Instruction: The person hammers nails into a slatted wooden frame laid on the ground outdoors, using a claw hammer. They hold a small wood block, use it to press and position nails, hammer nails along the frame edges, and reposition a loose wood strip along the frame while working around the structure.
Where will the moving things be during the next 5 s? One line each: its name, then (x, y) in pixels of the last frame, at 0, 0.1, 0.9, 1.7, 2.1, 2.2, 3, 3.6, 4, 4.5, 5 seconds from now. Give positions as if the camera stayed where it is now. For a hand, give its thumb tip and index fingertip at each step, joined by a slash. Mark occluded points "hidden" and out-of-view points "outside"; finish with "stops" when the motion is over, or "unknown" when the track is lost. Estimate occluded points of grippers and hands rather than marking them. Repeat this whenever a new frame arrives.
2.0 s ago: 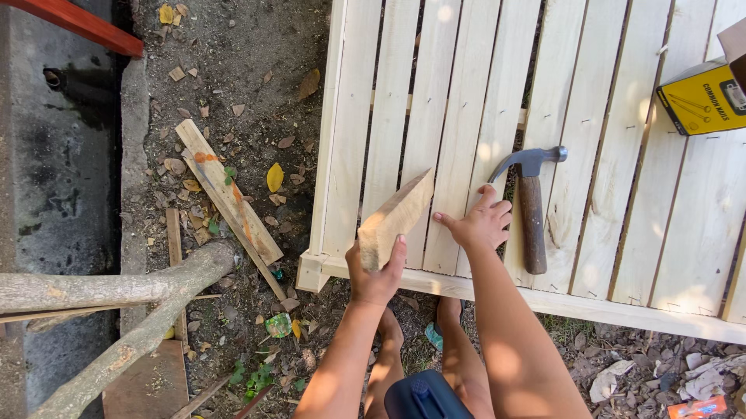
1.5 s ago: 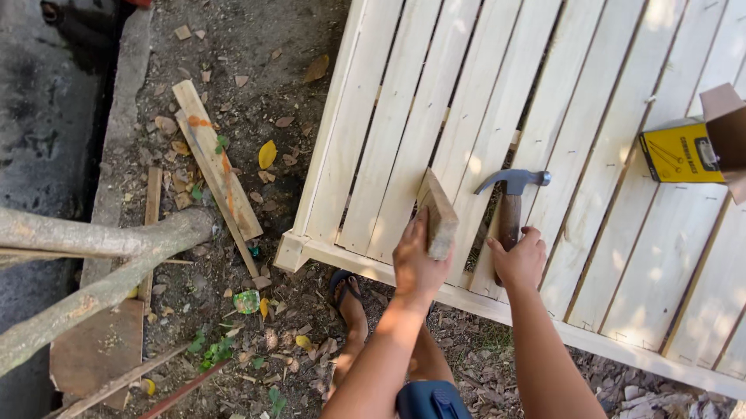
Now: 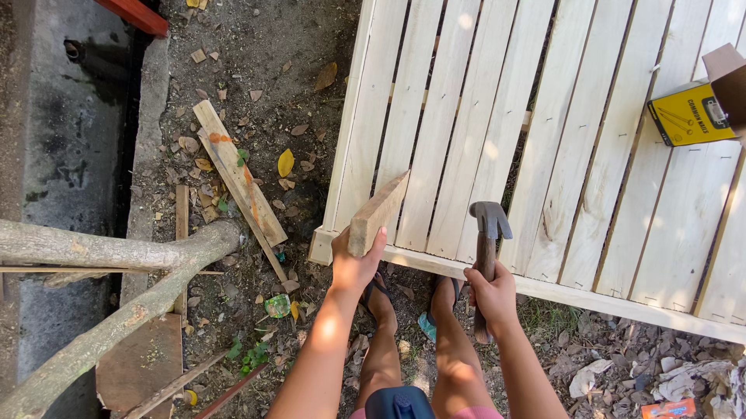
claw hammer: (486, 254) (478, 256) (476, 255) (462, 253) (462, 247) (470, 253) (469, 247) (477, 243) (469, 230) (464, 219) (455, 219)
wedge-shaped wood block: (378, 213) (381, 210) (388, 206) (387, 200) (387, 197) (386, 195) (356, 186) (351, 193) (352, 182) (357, 183) (357, 186)
left hand: (382, 230)/(374, 221) (385, 227)/(377, 223) (398, 221)/(388, 215) (397, 212)/(389, 209) (397, 207)/(389, 201) (396, 206)/(389, 201) (368, 196)/(360, 194) (356, 208)/(346, 198) (360, 195)/(352, 190) (366, 197)/(357, 191) (365, 201)/(356, 196)
right hand: (468, 271)/(472, 274) (463, 273)/(465, 274) (467, 274)/(473, 268) (466, 265)/(468, 249) (459, 259)/(465, 245) (468, 256)/(469, 240) (476, 261)/(474, 245) (475, 254)/(485, 243) (461, 245)/(483, 246) (458, 214)/(453, 227) (447, 213)/(444, 228)

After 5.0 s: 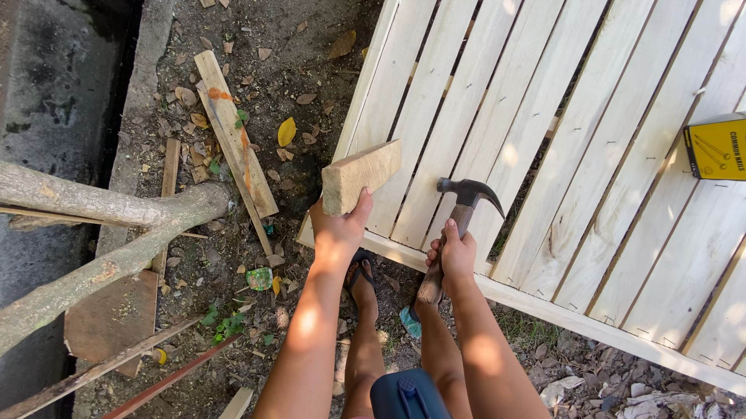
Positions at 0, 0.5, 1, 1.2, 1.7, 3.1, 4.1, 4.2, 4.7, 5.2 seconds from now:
claw hammer: (458, 223) (462, 226) (462, 226) (463, 225) (465, 269) (453, 239) (477, 255) (488, 271) (519, 264) (542, 312)
wedge-shaped wood block: (360, 175) (361, 171) (388, 187) (398, 184) (402, 180) (400, 163) (366, 185) (357, 202) (405, 234) (454, 269)
left hand: (367, 192)/(358, 184) (368, 186)/(359, 180) (387, 202)/(382, 201) (401, 199)/(394, 192) (409, 196)/(399, 190) (409, 185)/(397, 181) (372, 200)/(366, 194) (363, 214)/(361, 206) (420, 249)/(404, 248) (485, 303)/(452, 292)
right hand: (450, 216)/(444, 231) (450, 218)/(446, 233) (453, 219)/(450, 235) (453, 219)/(451, 232) (469, 279)/(471, 262) (454, 250)/(472, 244) (460, 259)/(472, 271) (469, 283)/(476, 286) (492, 270)/(493, 269) (516, 298)/(508, 298)

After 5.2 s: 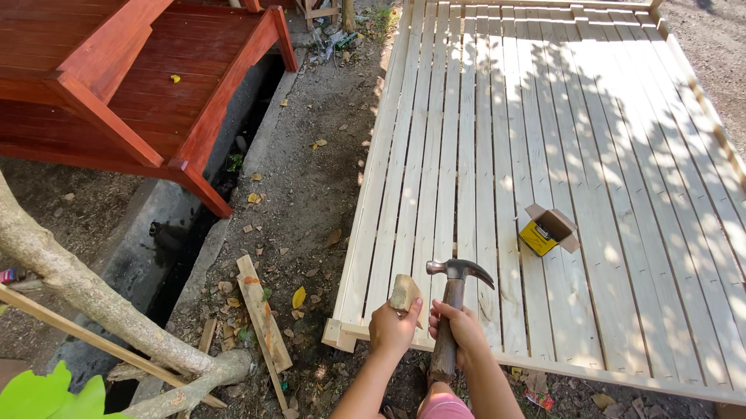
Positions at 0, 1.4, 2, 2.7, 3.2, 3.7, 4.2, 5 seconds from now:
claw hammer: (450, 307) (467, 299) (467, 337) (479, 357) (477, 365) (472, 362) (471, 332) (453, 332)
wedge-shaped wood block: (404, 293) (356, 273) (375, 319) (383, 316) (390, 327) (385, 322) (390, 308) (386, 298)
left hand: (419, 301)/(410, 311) (362, 273)/(352, 283) (372, 317)/(365, 325) (384, 314)/(377, 322) (394, 327)/(385, 332) (385, 322)/(380, 326) (384, 314)/(379, 315) (382, 304)/(379, 306)
right hand: (435, 302)/(435, 308) (450, 300)/(454, 304) (452, 334)/(457, 338) (465, 358)/(468, 362) (462, 367)/(467, 371) (457, 361)/(464, 370) (461, 339)/(466, 344) (457, 338)/(459, 332)

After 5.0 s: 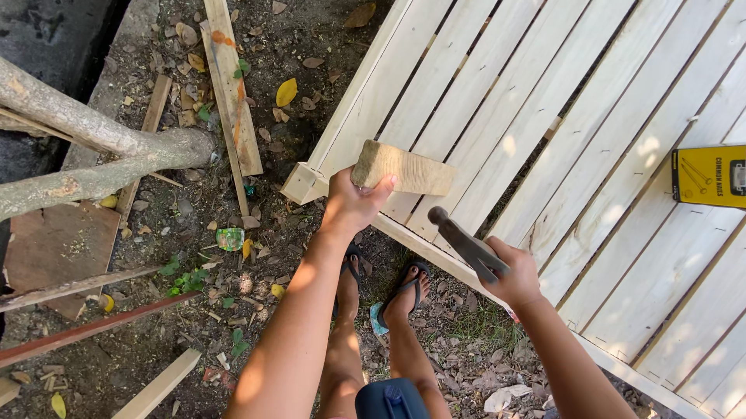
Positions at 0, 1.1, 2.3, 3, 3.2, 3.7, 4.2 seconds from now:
claw hammer: (476, 251) (461, 242) (488, 323) (526, 308) (548, 302) (536, 297) (517, 285)
wedge-shaped wood block: (402, 170) (400, 166) (460, 209) (473, 200) (476, 202) (446, 193) (451, 191)
left hand: (393, 180)/(386, 176) (391, 176)/(386, 176) (463, 229)/(455, 205) (476, 224)/(464, 200) (483, 222)/(470, 199) (452, 214)/(439, 208) (459, 205)/(446, 186)
right hand: (478, 262)/(484, 255) (467, 250)/(471, 246) (483, 315)/(491, 313) (498, 316)/(499, 320) (516, 310)/(519, 314) (509, 298)/(514, 296) (496, 286)/(499, 283)

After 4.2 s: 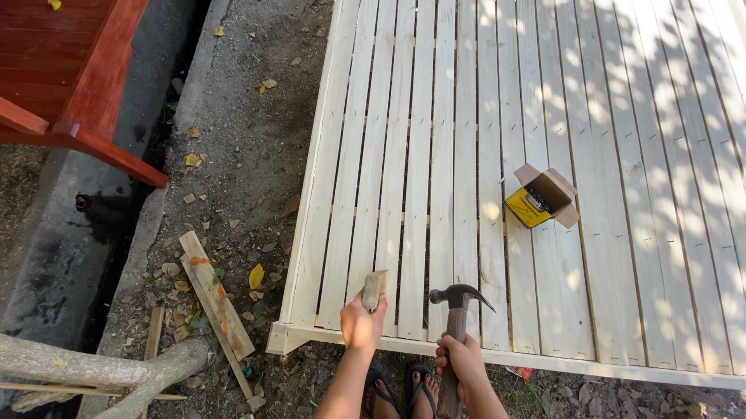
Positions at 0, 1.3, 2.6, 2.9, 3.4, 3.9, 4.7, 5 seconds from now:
left hand: (383, 295)/(371, 288) (365, 290)/(360, 298) (378, 295)/(371, 298) (391, 299)/(382, 300) stops
right hand: (441, 340)/(443, 338) (434, 325)/(440, 329) (429, 333)/(438, 334) (430, 331)/(440, 332) (453, 351)/(467, 337) (443, 332)/(445, 336) (440, 338)/(444, 344) (458, 353)/(470, 353)

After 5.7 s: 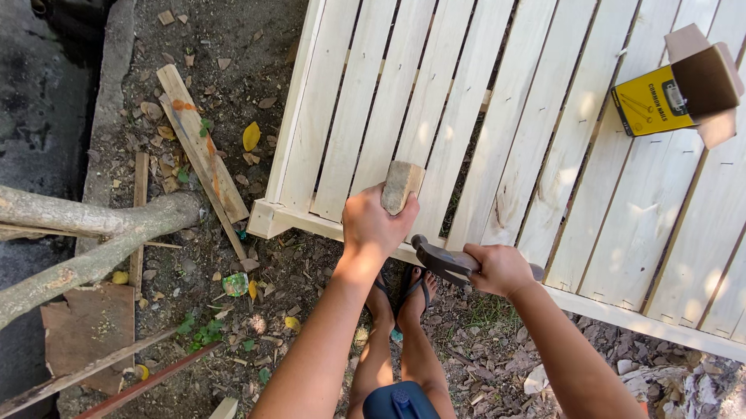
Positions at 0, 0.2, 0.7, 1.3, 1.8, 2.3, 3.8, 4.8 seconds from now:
claw hammer: (460, 263) (463, 257) (479, 263) (468, 246) (469, 245) (527, 245) (531, 314) (549, 291)
wedge-shaped wood block: (402, 185) (403, 185) (401, 177) (402, 176) (399, 173) (407, 206) (502, 224) (493, 216)
left hand: (413, 194)/(401, 193) (415, 195)/(402, 191) (414, 188)/(402, 185) (416, 187)/(404, 186) (414, 184)/(403, 184) (405, 215)/(396, 208) (501, 262)/(492, 237) (502, 255)/(481, 226)
right hand: (473, 272)/(471, 261) (474, 269)/(472, 258) (477, 261)/(479, 251) (474, 255)/(474, 245) (480, 253)/(480, 248) (517, 263)/(524, 264) (531, 337)/(550, 329) (548, 320)/(553, 313)

